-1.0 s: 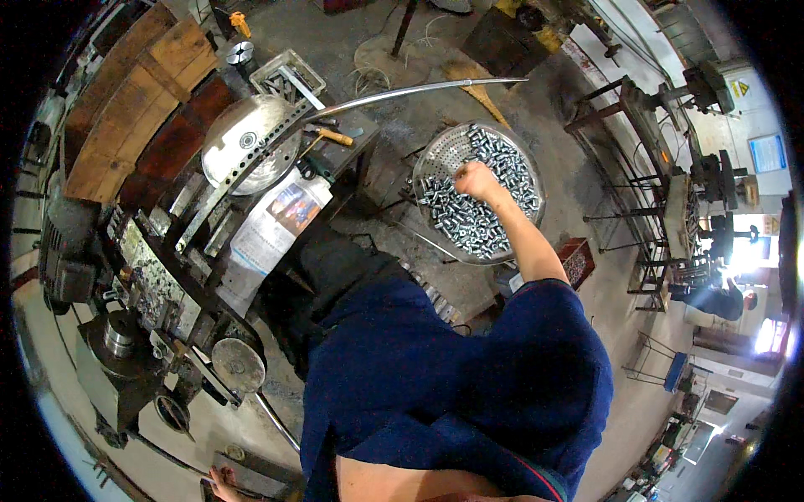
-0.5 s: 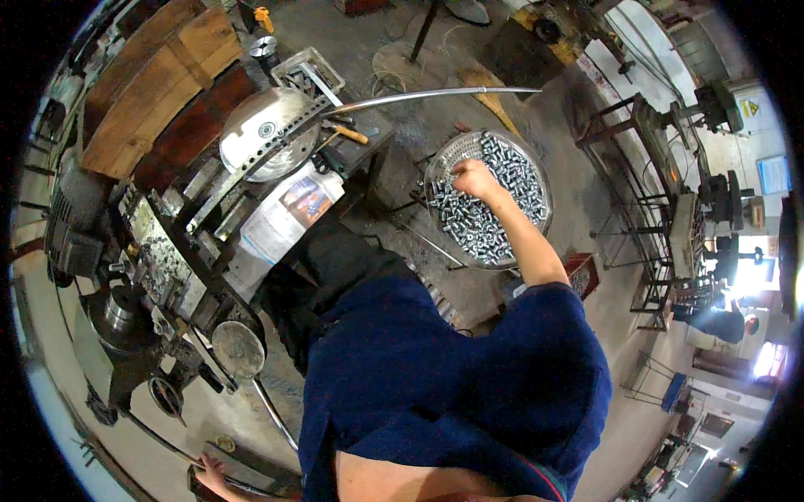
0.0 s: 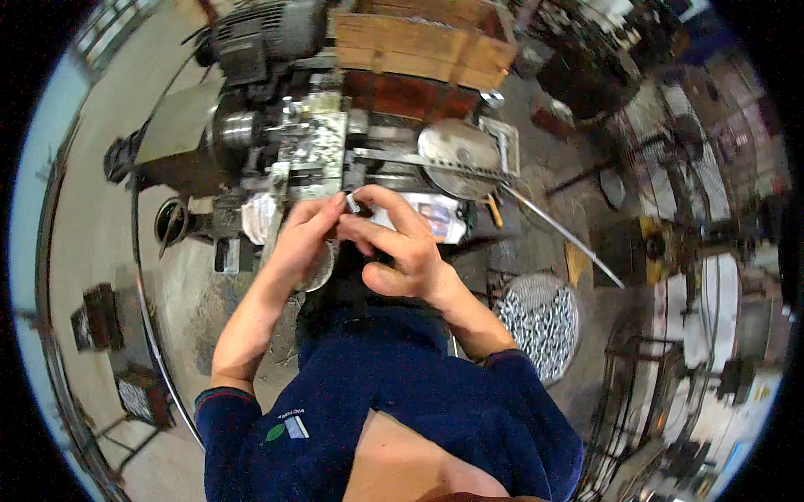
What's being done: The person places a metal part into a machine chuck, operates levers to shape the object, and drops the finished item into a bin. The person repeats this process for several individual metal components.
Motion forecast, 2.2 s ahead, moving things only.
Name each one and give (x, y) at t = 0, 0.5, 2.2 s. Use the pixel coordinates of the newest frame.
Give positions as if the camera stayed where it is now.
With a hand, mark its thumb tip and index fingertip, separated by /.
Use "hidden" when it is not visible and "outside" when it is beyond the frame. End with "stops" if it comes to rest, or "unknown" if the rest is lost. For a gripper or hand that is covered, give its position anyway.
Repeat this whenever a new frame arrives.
small cylindrical metal part: (350, 202) (331, 207) (271, 130)
long curved steel chuck lever: (137, 245) (137, 245) (126, 274)
left hand: (340, 200)/(357, 216) (339, 215)/(332, 226) (124, 323)/(121, 323)
right hand: (377, 263)/(357, 221) (355, 262)/(340, 229) (274, 139)/(279, 129)

